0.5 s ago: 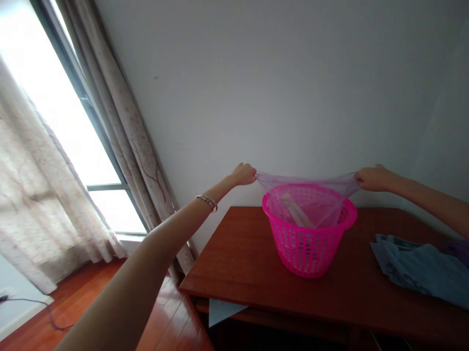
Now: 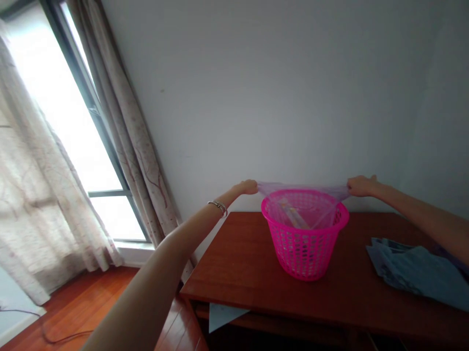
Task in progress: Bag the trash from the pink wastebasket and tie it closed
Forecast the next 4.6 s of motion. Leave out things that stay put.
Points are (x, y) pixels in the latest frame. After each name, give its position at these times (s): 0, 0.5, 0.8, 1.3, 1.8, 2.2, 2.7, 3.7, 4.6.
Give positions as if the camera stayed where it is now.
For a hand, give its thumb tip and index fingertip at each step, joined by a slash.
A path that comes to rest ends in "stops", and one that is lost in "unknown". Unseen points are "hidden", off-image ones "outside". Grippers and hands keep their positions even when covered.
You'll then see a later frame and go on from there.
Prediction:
translucent purple bag of trash: (303, 207) (302, 206) (302, 202) (302, 198) (302, 193) (304, 193) (305, 194) (305, 199) (303, 190)
left hand: (257, 191)/(258, 192) (253, 192)/(255, 189) (252, 181)/(251, 183) (244, 181)/(244, 182) (240, 172)/(242, 172) (230, 167)/(232, 166) (258, 168)/(268, 173) (251, 169)/(252, 165) (237, 158)/(233, 156)

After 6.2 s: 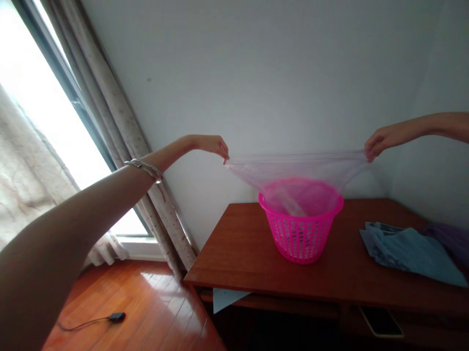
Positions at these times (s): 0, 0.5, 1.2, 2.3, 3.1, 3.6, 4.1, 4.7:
translucent purple bag of trash: (299, 183) (297, 177) (298, 180) (295, 183) (293, 165) (296, 106) (330, 165) (326, 279)
left hand: (226, 159)/(225, 161) (219, 140)/(220, 139) (252, 144)/(258, 145) (255, 131)/(253, 140) (261, 80)/(258, 91) outside outside (234, 104)/(222, 135)
right hand: (367, 146)/(366, 148) (378, 133)/(374, 131) (339, 150)/(332, 151) (331, 131)/(332, 136) (322, 84)/(323, 85) outside unknown

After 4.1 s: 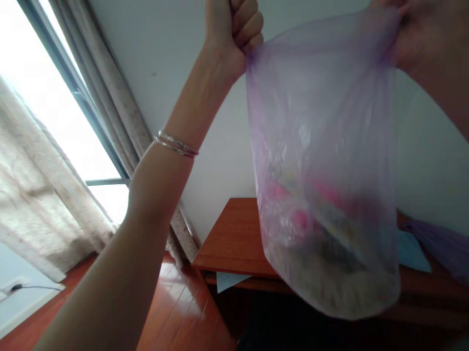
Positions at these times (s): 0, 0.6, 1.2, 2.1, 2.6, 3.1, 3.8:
translucent purple bag of trash: (324, 171) (315, 259) (302, 241) (295, 221) (295, 227) (295, 229) (296, 231)
left hand: outside/(226, 10) (249, 120)/(240, 147) (272, 136)/(262, 154) (275, 140)/(271, 156) (298, 158)/(291, 167) (297, 167)/(297, 170) (290, 174)/(287, 177)

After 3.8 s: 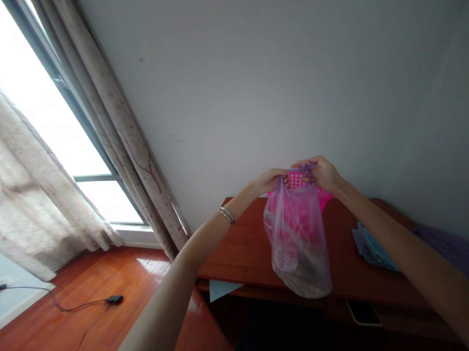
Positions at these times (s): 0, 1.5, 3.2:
translucent purple bag of trash: (298, 239) (294, 239) (298, 260)
left hand: (292, 175)/(290, 178) (273, 173)/(276, 176) (260, 199)/(258, 203)
right hand: (307, 161)/(295, 169) (312, 176)/(301, 181) (297, 235)/(289, 235)

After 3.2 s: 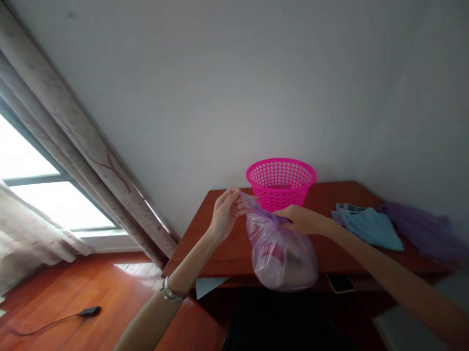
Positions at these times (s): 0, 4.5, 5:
translucent purple bag of trash: (283, 252) (338, 175) (338, 175)
pink plastic wastebasket: (281, 188) (281, 188) (273, 194)
light blue towel: (368, 226) hidden (275, 156)
left hand: (241, 191)/(239, 197) (222, 219)/(227, 219) (261, 179)/(260, 190)

